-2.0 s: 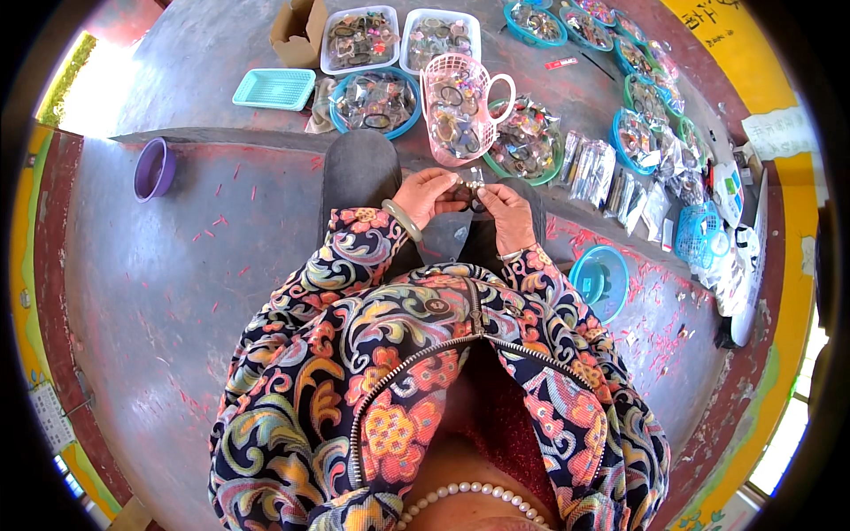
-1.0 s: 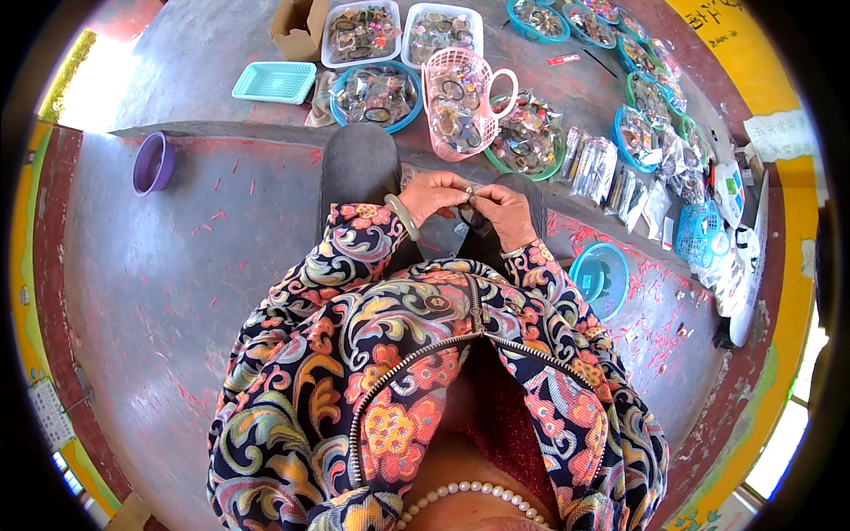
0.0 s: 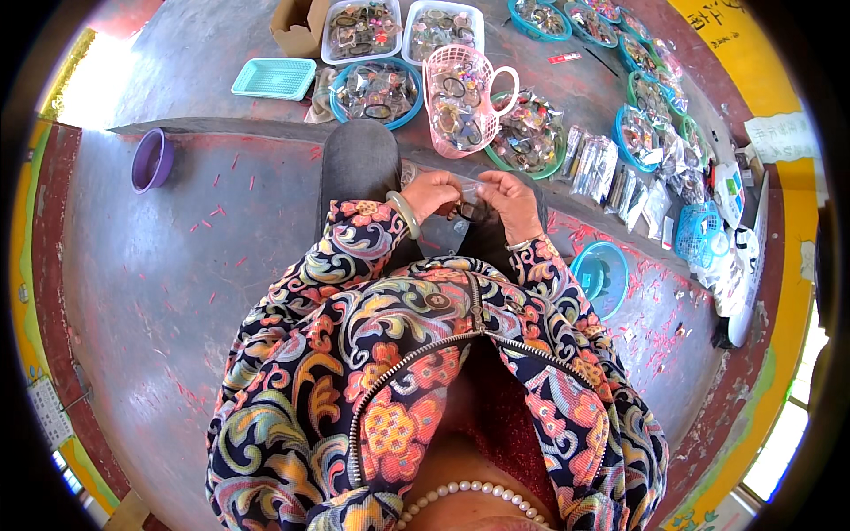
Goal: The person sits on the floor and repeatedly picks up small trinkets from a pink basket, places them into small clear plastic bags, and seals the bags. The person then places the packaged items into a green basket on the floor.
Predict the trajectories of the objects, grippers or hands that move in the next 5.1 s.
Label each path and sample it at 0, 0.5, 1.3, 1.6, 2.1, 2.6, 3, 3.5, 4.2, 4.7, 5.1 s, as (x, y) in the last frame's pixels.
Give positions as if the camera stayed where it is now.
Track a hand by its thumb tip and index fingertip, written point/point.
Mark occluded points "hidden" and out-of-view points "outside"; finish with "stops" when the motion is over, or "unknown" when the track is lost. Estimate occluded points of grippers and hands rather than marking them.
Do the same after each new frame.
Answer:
clear bag of dark hair ties: (469, 200) (475, 173) (467, 176) (467, 179) (472, 184) (465, 175) (467, 170) (476, 174) (462, 167) (464, 83) (457, 87)
left hand: (459, 193)/(459, 193) (453, 176)/(451, 177) (463, 187)/(467, 187) (463, 188)/(466, 190) (466, 196)/(467, 200) (460, 178)/(461, 186) (460, 178)/(459, 188) (467, 189)/(464, 197) (459, 180)/(460, 183) (458, 181)/(462, 186) (461, 187)/(465, 191)
right hand: (485, 187)/(483, 179) (482, 185)/(480, 189) (481, 186)/(480, 181) (490, 180)/(488, 177) (493, 170)/(490, 175) (483, 184)/(481, 190) (487, 179)/(485, 188) (487, 179)/(484, 183) (486, 181)/(482, 181) (489, 89)/(485, 91) (499, 100)/(492, 99)

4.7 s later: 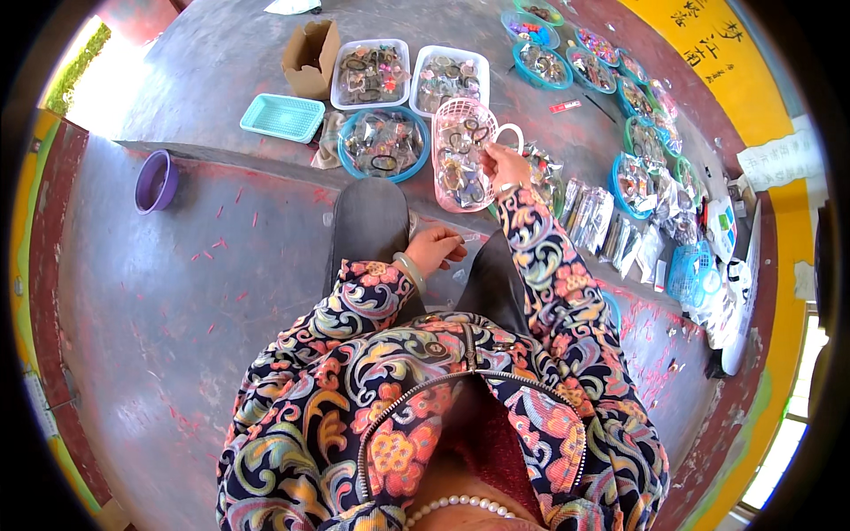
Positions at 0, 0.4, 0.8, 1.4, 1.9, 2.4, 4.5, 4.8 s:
clear bag of black hair ties with ornaments: hidden hidden hidden hidden hidden (511, 224) (467, 246) (464, 247)
right hand: (490, 145)/(487, 146) (500, 156)/(493, 155) (558, 244)/(552, 242) (533, 195)/(527, 191) (509, 182)/(504, 173) (553, 226)/(534, 221) (487, 246)/(482, 246) (486, 245)/(481, 246)

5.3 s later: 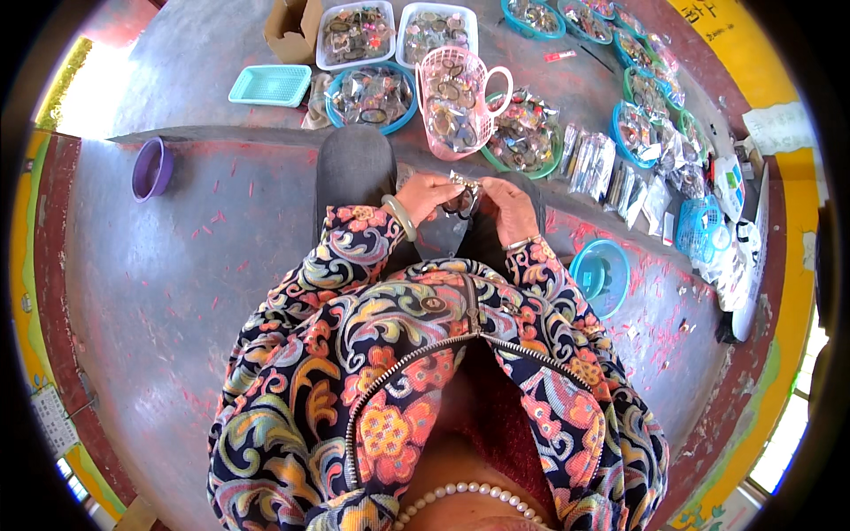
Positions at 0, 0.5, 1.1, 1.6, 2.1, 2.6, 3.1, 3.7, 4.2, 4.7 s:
clear bag of black hair ties with ornaments: (462, 194) (457, 183) (469, 80) (453, 69) stops
clear bag with red flower hair tie: hidden hidden hidden hidden hidden hidden hidden (540, 116) (463, 172) (472, 182)
left hand: (457, 188)/(460, 193) (451, 175)/(455, 182) (451, 174)/(462, 189) (455, 180)/(464, 194) (451, 185)/(457, 196) (454, 192)/(459, 202) (463, 198)/(468, 210) (458, 193)/(462, 205) (453, 172)/(459, 175) (460, 186)/(469, 183)
right hand: (489, 185)/(481, 185) (476, 194)/(473, 194) (487, 83)/(484, 84) (499, 133)/(491, 135) (570, 185)/(565, 181) (544, 138)/(541, 137) (528, 111)/(523, 104) (552, 143)/(552, 126) (488, 220)/(480, 198) (494, 183)/(490, 176)

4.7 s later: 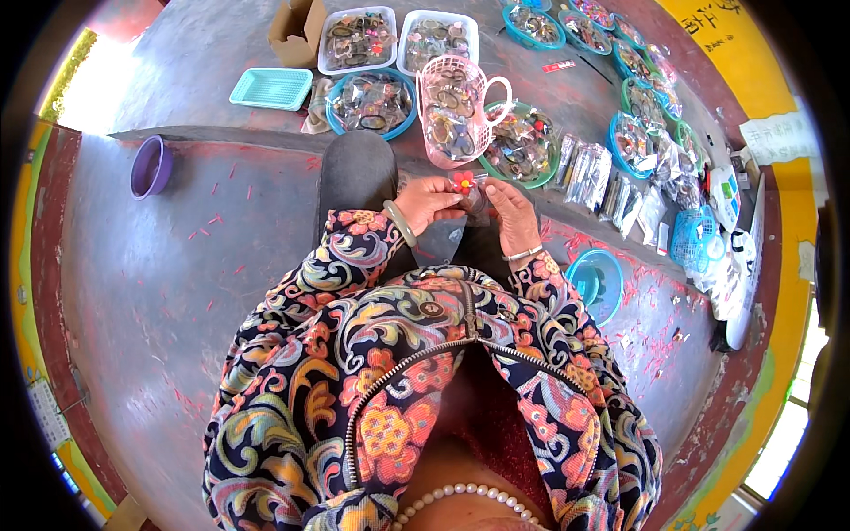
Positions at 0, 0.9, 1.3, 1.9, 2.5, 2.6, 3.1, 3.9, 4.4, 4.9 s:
clear bag with red flower hair tie: (469, 190) (466, 197) (467, 201) (462, 209) (461, 219) (462, 220) (460, 207) (454, 194) (477, 177) (481, 125)
left hand: (457, 194)/(465, 190) (454, 183)/(465, 188) (453, 185)/(465, 191) (456, 192)/(459, 197) (465, 213)/(464, 215) (466, 214)/(465, 216) (461, 201)/(466, 202) (452, 185)/(456, 187) (452, 192)/(455, 193) (455, 197)/(459, 201)
right hand: (490, 190)/(486, 184) (483, 189)/(478, 187) (485, 189)/(482, 186) (479, 188)/(475, 186) (471, 192)/(468, 193) (473, 191)/(470, 194) (486, 187)/(479, 188) (481, 193)/(478, 194) (487, 176)/(484, 178) (493, 120)/(497, 122)

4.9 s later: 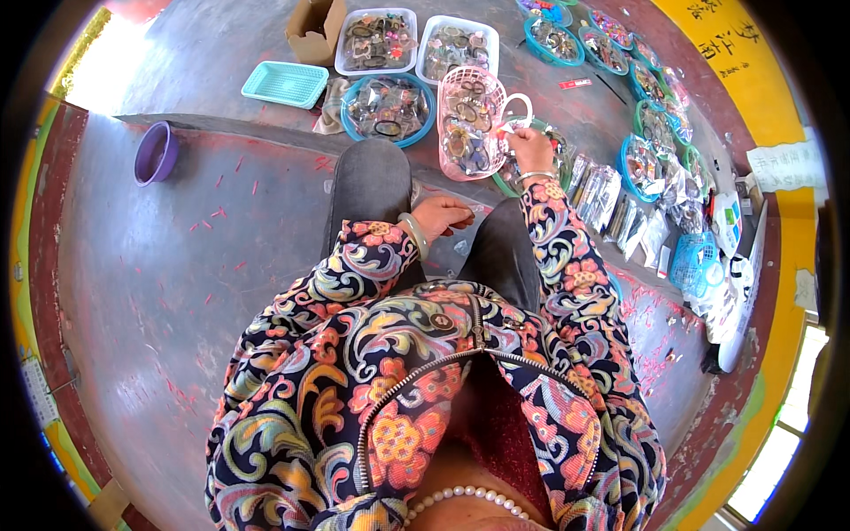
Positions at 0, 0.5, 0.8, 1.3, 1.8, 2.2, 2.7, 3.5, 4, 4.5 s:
clear bag with red flower hair tie: (499, 139) (509, 167) (479, 139) (486, 144) stops
clear bag with pink and purple trinkets: hidden hidden hidden hidden hidden hidden (515, 185) (477, 213) (477, 204) (477, 220)
right hand: (512, 136)/(515, 138) (517, 161)/(516, 162) (479, 163)/(481, 145) (522, 160)/(520, 154) (548, 151)/(544, 148) (546, 149)/(544, 149) (560, 207)/(540, 202) (496, 224)/(493, 215) (491, 218)/(489, 213) (491, 218)/(491, 215)

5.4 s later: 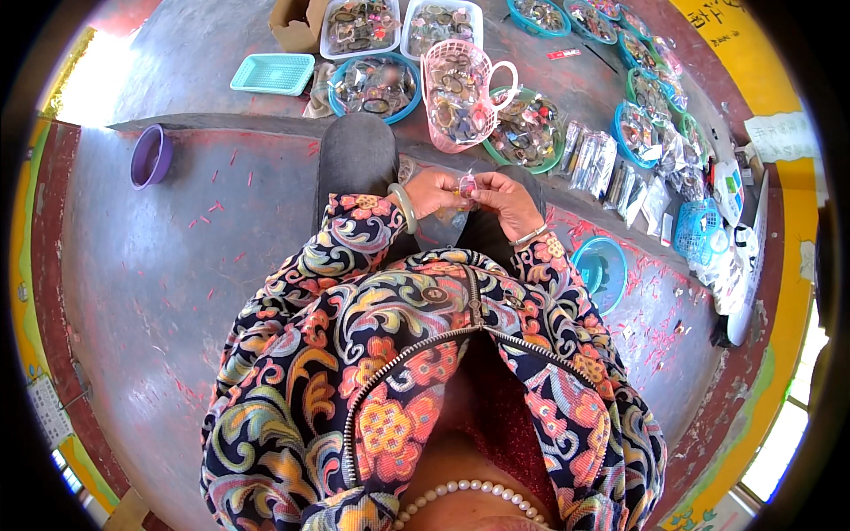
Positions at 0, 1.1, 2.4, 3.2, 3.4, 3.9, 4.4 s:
clear bag with pink and purple trinkets: (466, 189) (466, 192) (466, 185) (461, 176) (459, 173) (456, 173) (469, 165)
left hand: (469, 200)/(470, 202) (471, 204)/(468, 208) (458, 176)/(464, 175) (462, 185)/(466, 181) (461, 184)/(467, 178) (463, 187)/(469, 179) (461, 171)/(468, 170)

